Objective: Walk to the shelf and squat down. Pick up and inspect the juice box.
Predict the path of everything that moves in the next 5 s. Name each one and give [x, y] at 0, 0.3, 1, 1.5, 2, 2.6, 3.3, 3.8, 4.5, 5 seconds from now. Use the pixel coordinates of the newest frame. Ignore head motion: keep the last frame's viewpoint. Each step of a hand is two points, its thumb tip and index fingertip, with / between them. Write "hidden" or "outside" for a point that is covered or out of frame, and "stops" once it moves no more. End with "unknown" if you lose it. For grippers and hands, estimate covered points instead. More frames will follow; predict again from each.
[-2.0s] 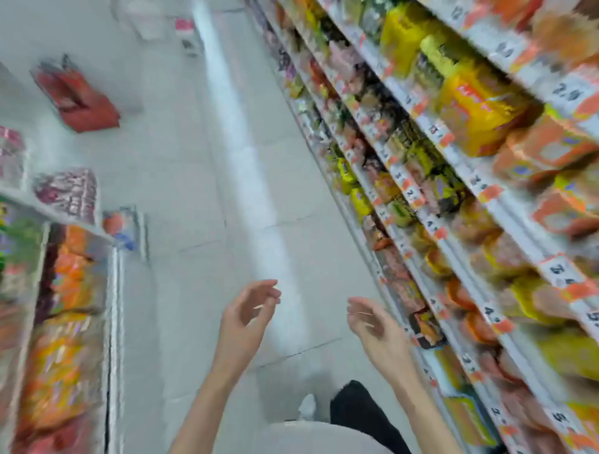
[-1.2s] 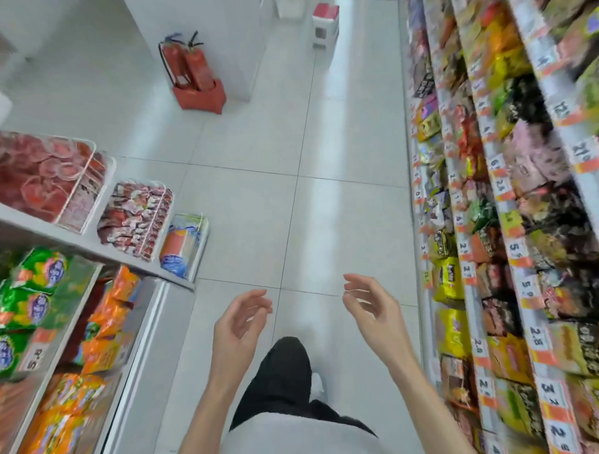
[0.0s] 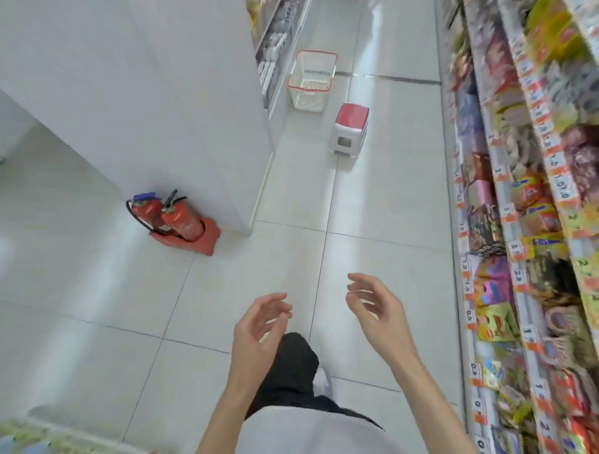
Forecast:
small apple juice box with straw: hidden hidden hidden hidden hidden hidden [265, 92] [265, 92] [264, 81] [270, 72]
left hand: [282, 318]/[285, 300] [295, 175]/[297, 160] [299, 28]/[298, 18] outside outside [273, 64]/[268, 60] [269, 73]/[264, 71] [267, 85]/[263, 82] [268, 84]/[261, 82] [269, 72]/[266, 75]
right hand: [350, 298]/[347, 282] [348, 182]/[346, 168] [331, 16]/[328, 6] outside outside [281, 48]/[275, 45] [275, 69]/[271, 67] [266, 88]/[262, 88] [264, 80]/[261, 78] [271, 67]/[265, 67]

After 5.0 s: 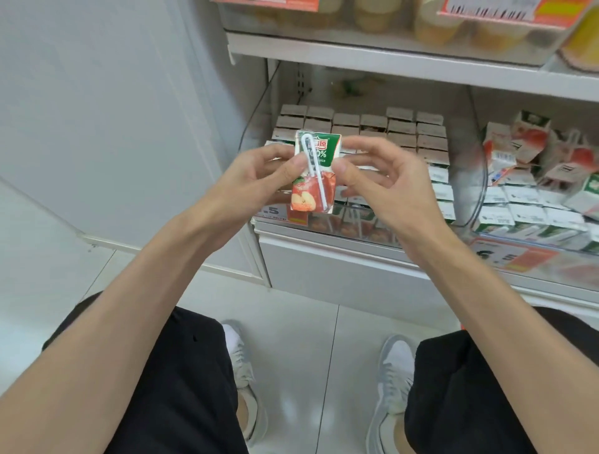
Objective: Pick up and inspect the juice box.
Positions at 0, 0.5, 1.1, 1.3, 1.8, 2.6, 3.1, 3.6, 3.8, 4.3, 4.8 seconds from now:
small apple juice box with straw: [314, 172] [324, 170] [316, 161] [321, 164] [326, 165] [332, 167] [328, 164] [330, 170] [325, 174] [318, 167] [308, 177]
left hand: [301, 162]/[311, 164] [306, 164]/[323, 145] [304, 155]/[329, 158] [306, 159]/[331, 162] [311, 171]/[315, 154] [321, 168]/[336, 159] [315, 167]/[317, 157] [312, 161]/[323, 155] [317, 168]/[323, 158] [319, 149]/[332, 168] [310, 140]/[328, 182]
right hand: [337, 164]/[340, 147] [347, 163]/[345, 158] [328, 177]/[342, 153] [342, 180]/[344, 166] [344, 172]/[343, 154] [328, 178]/[338, 153] [341, 174]/[336, 158] [341, 179]/[349, 157] [342, 189]/[333, 161] [332, 169]/[340, 146] [332, 171]/[321, 172]

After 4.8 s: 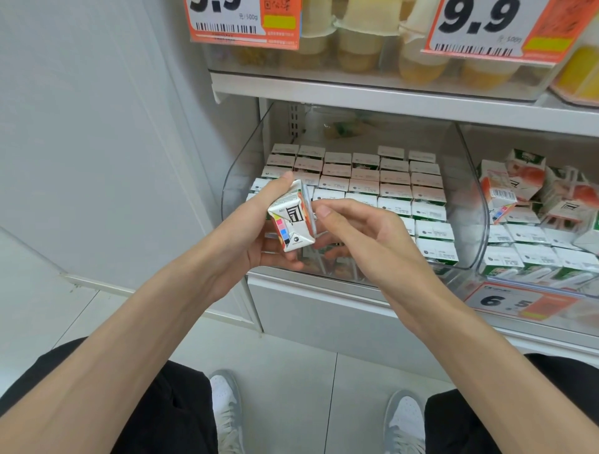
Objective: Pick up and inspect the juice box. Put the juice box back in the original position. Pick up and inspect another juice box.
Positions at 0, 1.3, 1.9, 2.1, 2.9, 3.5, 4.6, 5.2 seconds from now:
small apple juice box with straw: [294, 215] [339, 198] [337, 196] [336, 188] [262, 186] [246, 220] [251, 218] hidden
small apple juice box with straw: hidden [289, 232] [289, 232] [289, 232] [289, 232] hidden [305, 198] [336, 206]
left hand: [297, 177]/[317, 220] [317, 206]/[319, 186] [322, 232]/[332, 176] [327, 214]/[330, 170] [247, 201]/[241, 146] [244, 234]/[251, 215] [300, 211]/[304, 174] [312, 200]/[337, 185]
right hand: [320, 209]/[308, 210] [353, 209]/[348, 186] [333, 229]/[338, 170] [335, 222]/[348, 167] [271, 190]/[272, 167] [257, 224]/[254, 216] [314, 191]/[317, 170] [357, 207]/[363, 198]

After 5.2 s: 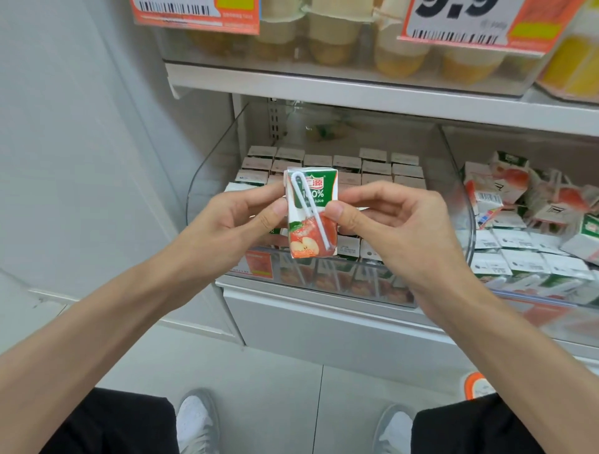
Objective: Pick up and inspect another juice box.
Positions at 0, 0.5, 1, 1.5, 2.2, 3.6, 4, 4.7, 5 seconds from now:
small apple juice box with straw: [312, 212] [290, 202] [295, 204] [291, 198] [294, 205] [306, 203] [299, 195] [292, 191] [282, 190]
left hand: [284, 206]/[312, 189] [279, 196]/[304, 190] [280, 207]/[284, 186] [270, 191]/[285, 174] [288, 213]/[299, 187] [279, 188]/[289, 161] [278, 191]/[274, 160] [280, 188]/[295, 183] [277, 184]/[282, 196]
right hand: [333, 213]/[339, 204] [303, 222]/[302, 193] [312, 220]/[310, 197] [308, 210]/[321, 192] [294, 229]/[299, 197] [327, 181]/[312, 181] [323, 202]/[315, 170] [302, 214]/[306, 193] [302, 209]/[297, 192]

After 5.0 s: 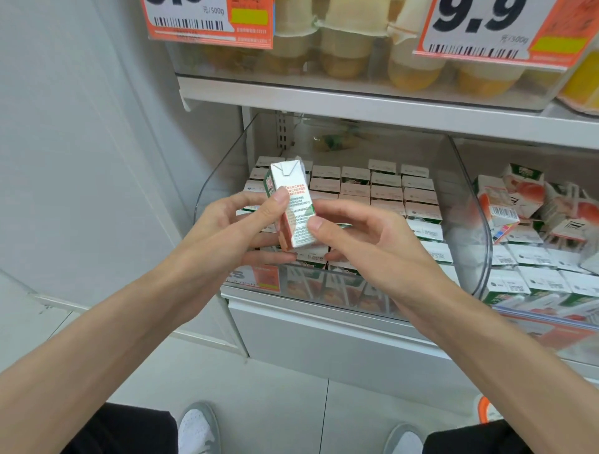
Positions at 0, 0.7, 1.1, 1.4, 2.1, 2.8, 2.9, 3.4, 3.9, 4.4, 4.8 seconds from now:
small apple juice box with straw: [291, 203] [303, 207] [300, 211] [298, 214] [298, 211] [311, 208] [307, 210] [298, 213] [312, 209] [309, 210] [301, 201]
left hand: [286, 197]/[290, 208] [289, 212]/[283, 196] [279, 186]/[285, 218] [278, 179]/[290, 221] [294, 216]/[285, 187] [295, 224]/[302, 196] [290, 227]/[294, 197] [291, 220]/[296, 190] [292, 233]/[299, 192] [284, 197]/[299, 187] [280, 184]/[306, 204]
right hand: [312, 223]/[306, 205] [323, 220]/[327, 202] [327, 203]/[317, 217] [327, 201]/[313, 222] [319, 215]/[310, 209] [323, 236]/[326, 200] [325, 234]/[326, 207] [319, 223]/[315, 204] [321, 234]/[328, 197] [325, 207]/[314, 198] [325, 202]/[309, 206]

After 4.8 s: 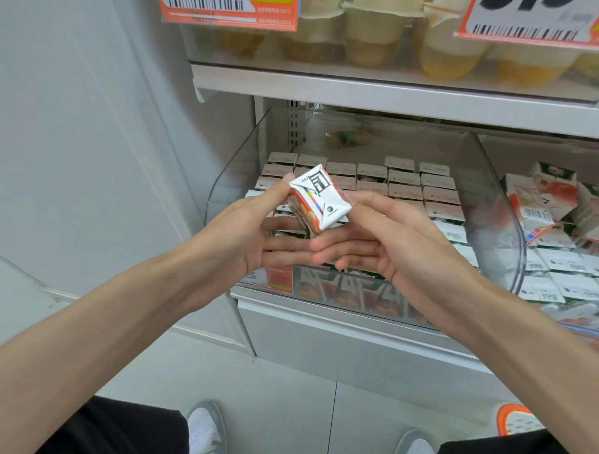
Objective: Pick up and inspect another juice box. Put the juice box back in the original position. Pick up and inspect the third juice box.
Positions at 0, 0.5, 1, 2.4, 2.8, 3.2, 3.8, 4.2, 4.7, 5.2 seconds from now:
small apple juice box with straw: [318, 199] [310, 207] [305, 210] [279, 249] [285, 254] [285, 254] [285, 254] [285, 254] hidden hidden
small apple juice box with straw: [318, 282] [318, 282] [318, 282] [318, 282] [318, 282] [326, 264] [345, 223] [361, 221] [344, 211] [338, 214]
left hand: [298, 181]/[323, 202] [317, 216]/[285, 157] [311, 233]/[308, 187] [258, 267]/[269, 222] [277, 279]/[276, 234] [288, 287]/[280, 237] [326, 238]/[335, 205] [325, 214]/[349, 203] [329, 212]/[350, 208] [320, 213]/[319, 213]
right hand: [345, 201]/[327, 204] [326, 230]/[324, 212] [321, 228]/[318, 169] [287, 247]/[283, 233] [323, 269]/[330, 243] [324, 265]/[328, 247] [356, 220]/[362, 190] [379, 222]/[379, 214] [369, 201]/[348, 211] [351, 234]/[356, 224]

